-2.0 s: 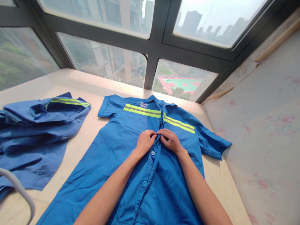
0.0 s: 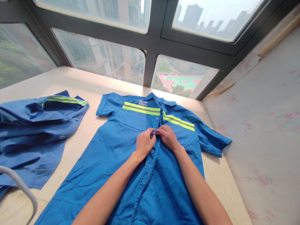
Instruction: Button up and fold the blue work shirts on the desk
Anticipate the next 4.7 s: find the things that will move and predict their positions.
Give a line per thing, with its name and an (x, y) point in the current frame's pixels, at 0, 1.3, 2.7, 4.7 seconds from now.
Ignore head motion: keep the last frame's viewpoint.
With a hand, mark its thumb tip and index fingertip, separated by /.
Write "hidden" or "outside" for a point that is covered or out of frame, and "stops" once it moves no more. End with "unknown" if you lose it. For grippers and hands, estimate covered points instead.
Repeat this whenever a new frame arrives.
left hand: (154, 136)/(156, 130) (152, 132)/(152, 130) (151, 135)/(145, 124) unknown
right hand: (157, 132)/(154, 133) (156, 134)/(156, 132) (162, 125)/(164, 119) (167, 125)/(166, 120)

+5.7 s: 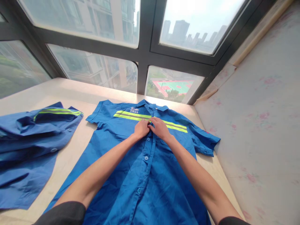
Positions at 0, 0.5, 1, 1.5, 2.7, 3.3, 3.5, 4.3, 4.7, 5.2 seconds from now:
right hand: (150, 125)/(148, 121) (155, 125)/(152, 126) (156, 125)/(153, 126) (152, 124)/(151, 125) (154, 123)/(150, 124) (155, 123)/(151, 125) (154, 123)/(150, 124) (154, 124)/(153, 123) (153, 125)/(152, 124) (154, 123)/(152, 121)

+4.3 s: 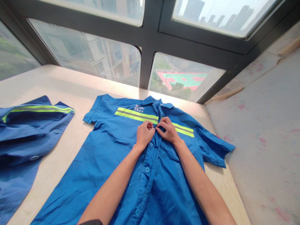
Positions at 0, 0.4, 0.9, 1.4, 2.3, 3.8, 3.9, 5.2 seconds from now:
left hand: (152, 129)/(153, 126) (151, 128)/(154, 125) (152, 126)/(154, 126) (151, 128)/(153, 120) (155, 112)/(156, 109) (156, 109)/(157, 110) (156, 109)/(157, 110) (154, 111)/(158, 110)
right hand: (158, 128)/(157, 127) (156, 129)/(155, 127) (158, 126)/(156, 123) (162, 121)/(160, 119) (165, 112)/(161, 111) (159, 108)/(156, 109) stops

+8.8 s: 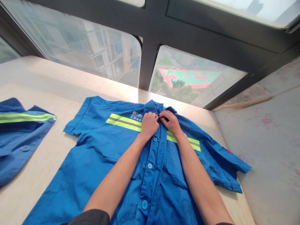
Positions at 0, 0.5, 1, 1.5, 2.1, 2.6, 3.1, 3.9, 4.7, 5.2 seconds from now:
left hand: (156, 117)/(157, 119) (156, 117)/(158, 119) (156, 117)/(157, 119) (155, 117)/(156, 118) (155, 116)/(156, 118) (155, 116)/(156, 117) (156, 118)/(158, 118) (159, 118)/(158, 118) (159, 117)/(159, 118) (163, 113)/(163, 107)
right hand: (161, 117)/(158, 118) (162, 118)/(158, 121) (162, 119)/(158, 120) (160, 121)/(157, 120) (159, 120)/(158, 119) (159, 121)/(157, 120) (163, 118)/(159, 111) (163, 115)/(161, 113) (163, 116)/(162, 115) (172, 111)/(171, 106)

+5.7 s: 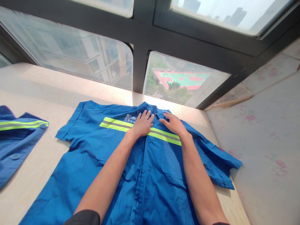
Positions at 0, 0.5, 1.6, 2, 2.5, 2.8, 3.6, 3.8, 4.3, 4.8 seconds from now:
left hand: (151, 124)/(154, 116) (153, 119)/(149, 107) (152, 118)/(144, 109) (152, 119)/(144, 109) (150, 120)/(148, 113) (151, 129)/(151, 125) (151, 167)/(147, 148) (148, 167)/(145, 148) (130, 165)/(129, 146) (147, 151)/(136, 142)
right hand: (160, 120)/(162, 113) (162, 118)/(167, 112) (163, 118)/(172, 113) (164, 118)/(174, 114) (166, 119)/(174, 114) (169, 119)/(174, 115) (168, 172)/(168, 156) (176, 181)/(174, 165) (177, 178)/(175, 163) (204, 168)/(200, 153)

